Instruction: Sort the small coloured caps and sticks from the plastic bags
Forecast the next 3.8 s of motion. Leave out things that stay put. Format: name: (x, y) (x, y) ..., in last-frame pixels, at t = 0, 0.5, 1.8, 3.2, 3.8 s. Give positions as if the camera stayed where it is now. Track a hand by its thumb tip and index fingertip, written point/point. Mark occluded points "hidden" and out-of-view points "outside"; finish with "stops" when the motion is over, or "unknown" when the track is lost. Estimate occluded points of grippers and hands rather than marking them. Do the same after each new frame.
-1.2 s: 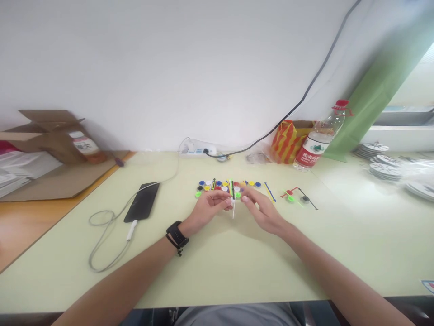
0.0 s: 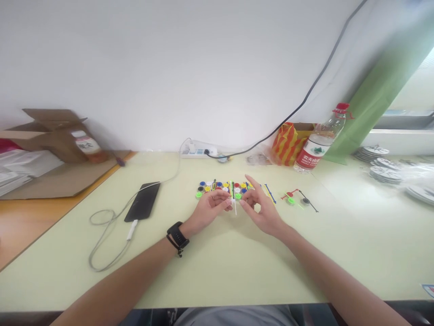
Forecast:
right hand: (243, 203)/(243, 180) (241, 202)/(246, 204) (239, 206)/(238, 204) (244, 200)/(257, 218) (237, 206)/(240, 213)

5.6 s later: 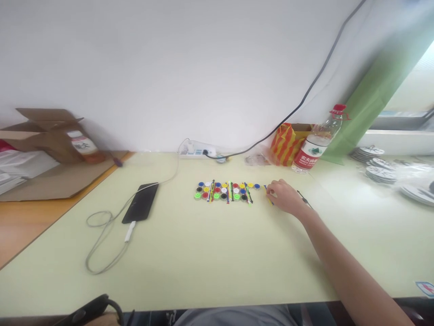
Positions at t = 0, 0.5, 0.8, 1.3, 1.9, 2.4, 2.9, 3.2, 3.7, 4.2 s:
yellow stick: hidden hidden (270, 179) (260, 188) (262, 188) (258, 203) (239, 210) (228, 212) (222, 216) (228, 219)
yellow cap: (251, 186) (251, 186) (251, 186) (251, 186) (255, 187) (252, 211) (230, 219) (229, 214) (230, 212) (228, 219)
right hand: (272, 195)/(270, 198) (271, 193)/(269, 195) (271, 188)/(271, 188) (262, 191)/(257, 189) (268, 193)/(262, 192) (267, 207)/(264, 212) (247, 206)/(243, 211) (240, 212)/(236, 208) (236, 215)/(236, 214) (237, 218)/(236, 214)

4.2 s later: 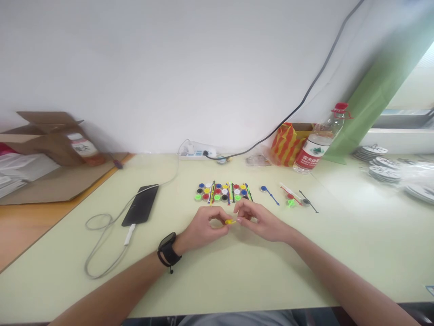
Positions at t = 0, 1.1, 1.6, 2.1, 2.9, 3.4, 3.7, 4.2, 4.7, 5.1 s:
yellow stick: (229, 222) (230, 214) (231, 216) (231, 213) (232, 215) (225, 212) (279, 169) hidden hidden hidden
yellow cap: (229, 222) (228, 211) (230, 213) (229, 210) (230, 213) (234, 213) (277, 175) hidden hidden hidden
blue stick: (273, 197) (273, 197) (273, 197) (273, 197) (273, 197) (273, 197) (273, 197) (273, 197) (273, 197) (275, 183)
left hand: (230, 226)/(231, 224) (227, 214)/(226, 209) (228, 215)/(227, 210) (227, 213)/(226, 209) (229, 217)/(227, 211) (232, 221)/(231, 211) (232, 218)/(232, 215) (232, 220)/(231, 221) stops
right hand: (238, 221)/(237, 216) (236, 226)/(255, 234) (237, 219)/(237, 214) (239, 214)/(237, 205) (236, 217)/(236, 215) (239, 211)/(244, 218) (277, 179)/(276, 182) (282, 192)/(285, 194) (274, 192)/(276, 195) (278, 191)/(276, 190)

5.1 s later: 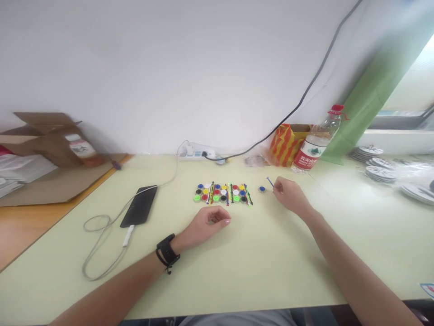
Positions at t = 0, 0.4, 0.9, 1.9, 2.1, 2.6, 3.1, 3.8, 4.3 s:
blue stick: (272, 184) (270, 189) (274, 192) (231, 211) (223, 219) (223, 219) (223, 219) (231, 219) (230, 217)
blue cap: (262, 189) (262, 189) (265, 192) (226, 214) (228, 215) (229, 216) (228, 217) (229, 213) (228, 212)
left hand: (231, 222)/(229, 223) (230, 223)/(230, 224) (231, 223)/(230, 224) (231, 221)/(230, 213) (232, 223)/(233, 213) (231, 222)/(232, 216) (231, 222)/(229, 219) (229, 218)/(228, 211) (228, 217)/(226, 211)
right hand: (276, 191)/(274, 191) (276, 194)/(271, 193) (277, 195)/(275, 197) (241, 212)/(236, 211) (234, 217)/(233, 214) (236, 215)/(236, 214) (236, 214)/(236, 213) (242, 207)/(237, 205) (239, 213)/(253, 229)

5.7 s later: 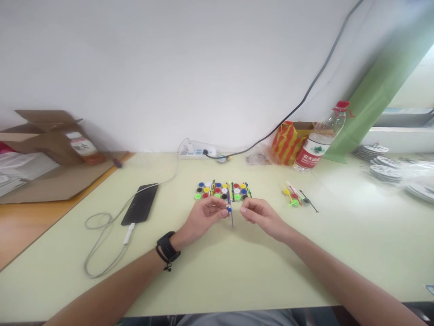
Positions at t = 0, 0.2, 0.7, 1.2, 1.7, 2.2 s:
blue stick: (231, 212) (232, 216) (232, 213) (230, 212) (234, 218) (268, 189)
blue cap: (229, 209) (230, 210) (230, 210) (230, 212) (233, 215) (271, 189)
left hand: (228, 213)/(226, 208) (229, 215)/(227, 209) (229, 215)/(228, 208) (228, 213)/(228, 208) (231, 219)/(230, 212) (231, 219)/(230, 215)
right hand: (241, 209)/(248, 219) (236, 214)/(236, 215) (237, 213)/(234, 202) (239, 219)/(257, 230) (234, 222)/(240, 225) (266, 190)/(271, 199)

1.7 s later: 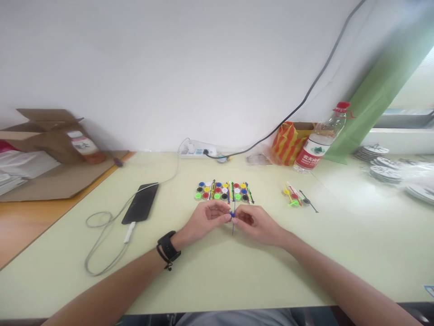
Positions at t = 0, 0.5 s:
blue stick: (233, 218) (268, 189)
blue cap: (233, 215) (270, 189)
right hand: (234, 221)/(240, 225) (265, 190)/(271, 199)

